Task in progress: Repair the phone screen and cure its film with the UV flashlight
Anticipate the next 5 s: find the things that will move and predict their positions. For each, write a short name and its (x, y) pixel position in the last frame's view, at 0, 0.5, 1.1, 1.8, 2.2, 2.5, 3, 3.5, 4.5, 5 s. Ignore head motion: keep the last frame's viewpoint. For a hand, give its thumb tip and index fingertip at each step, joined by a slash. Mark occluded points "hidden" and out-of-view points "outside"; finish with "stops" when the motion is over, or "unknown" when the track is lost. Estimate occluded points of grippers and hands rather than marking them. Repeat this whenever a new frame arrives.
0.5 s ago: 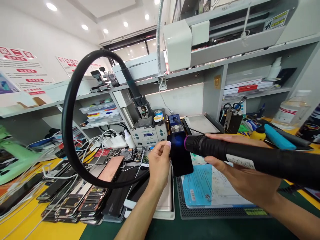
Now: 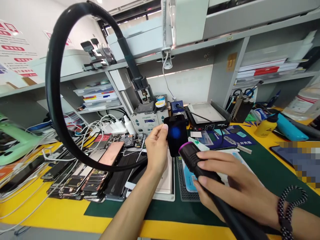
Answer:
black UV flashlight with purple rim: (215, 190) (215, 204) (216, 206) (218, 188) (217, 187) (217, 187) (219, 185) (226, 183) (215, 186) (221, 183)
right hand: (203, 178)/(200, 183) (202, 195)/(193, 199) (199, 193)/(193, 198) (207, 178)/(199, 180) (209, 182)/(200, 180) (209, 182)/(201, 180) (211, 181)/(204, 178) (214, 176)/(208, 172) (209, 180)/(202, 180) (213, 175)/(205, 173)

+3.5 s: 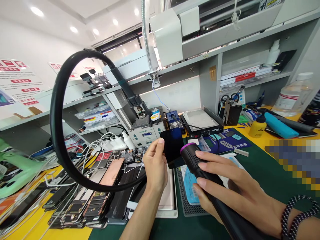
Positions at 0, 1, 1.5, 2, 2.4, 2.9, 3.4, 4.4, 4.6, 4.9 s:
black UV flashlight with purple rim: (216, 192) (207, 197) (211, 193) (211, 197) (211, 209) (209, 217) (207, 221) (211, 200) (211, 195) (212, 192)
black phone screen panel: (174, 147) (173, 147) (174, 148) (173, 148) (170, 147) (168, 147) (167, 147) (169, 146) (170, 147) (171, 147)
left hand: (164, 139)/(165, 140) (165, 140)/(165, 140) (164, 140)/(165, 141) (162, 140)/(162, 139) (160, 138)/(159, 138) (159, 139)/(159, 138) (157, 138)/(158, 139) (159, 138)/(159, 139) (161, 139)/(161, 139) (163, 139)/(162, 140)
right hand: (206, 185)/(198, 183) (203, 191)/(193, 192) (205, 186)/(195, 185) (203, 189)/(195, 189) (201, 198)/(193, 203) (202, 210)/(190, 209) (204, 219)/(189, 217) (206, 197)/(194, 197) (204, 192)/(194, 192) (203, 192)/(196, 188)

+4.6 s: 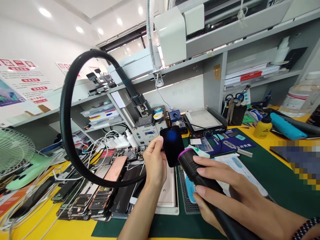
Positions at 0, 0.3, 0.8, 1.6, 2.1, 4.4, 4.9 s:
black UV flashlight with purple rim: (213, 193) (214, 190) (218, 188) (212, 189) (212, 190) (211, 195) (214, 195)
black phone screen panel: (173, 145) (174, 146) (175, 147) (177, 145) (173, 146) (154, 169) (155, 167)
left hand: (164, 137)/(164, 138) (165, 137)/(165, 139) (165, 137)/(166, 138) (167, 139)/(168, 139) (164, 137)/(165, 138) (161, 142)/(159, 147) (158, 141)/(157, 144)
right hand: (205, 190)/(196, 190) (205, 190)/(198, 186) (209, 184)/(200, 182) (206, 186)/(200, 185) (206, 186)/(200, 187) (206, 201)/(205, 203) (210, 204)/(203, 198)

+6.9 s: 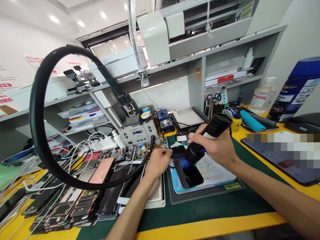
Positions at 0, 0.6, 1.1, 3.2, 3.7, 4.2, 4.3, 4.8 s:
black UV flashlight with purple rim: (207, 139) (204, 134) (204, 132) (179, 144) (189, 153) (194, 130) (192, 133) (182, 136)
right hand: (190, 134)/(194, 142) (187, 131)/(189, 135) (187, 127)/(191, 133) (160, 141)/(178, 144) (167, 151)/(192, 154) (177, 122)/(186, 132) (177, 123)/(184, 132) (179, 134)/(177, 132)

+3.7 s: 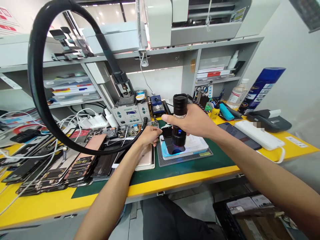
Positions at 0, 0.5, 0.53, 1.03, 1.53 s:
black UV flashlight with purple rim: (179, 120) (184, 108) (182, 110) (173, 115) (175, 115)
right hand: (164, 117)/(181, 123) (172, 100)/(177, 110) (172, 101)/(176, 111) (171, 112)/(169, 111) (173, 114)/(171, 112)

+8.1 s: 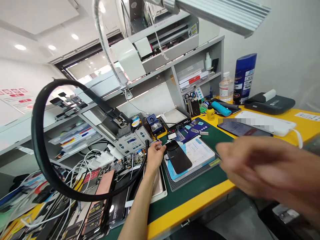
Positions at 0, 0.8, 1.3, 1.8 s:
black phone screen panel: (178, 157) (159, 145) (161, 151) (162, 152)
left hand: (164, 143)/(162, 142) (142, 140)/(141, 139) (166, 147)/(144, 135) (136, 142)/(141, 142)
right hand: (234, 164)/(219, 164) (163, 147)/(174, 148) (166, 156)/(176, 156) (166, 155)/(177, 156)

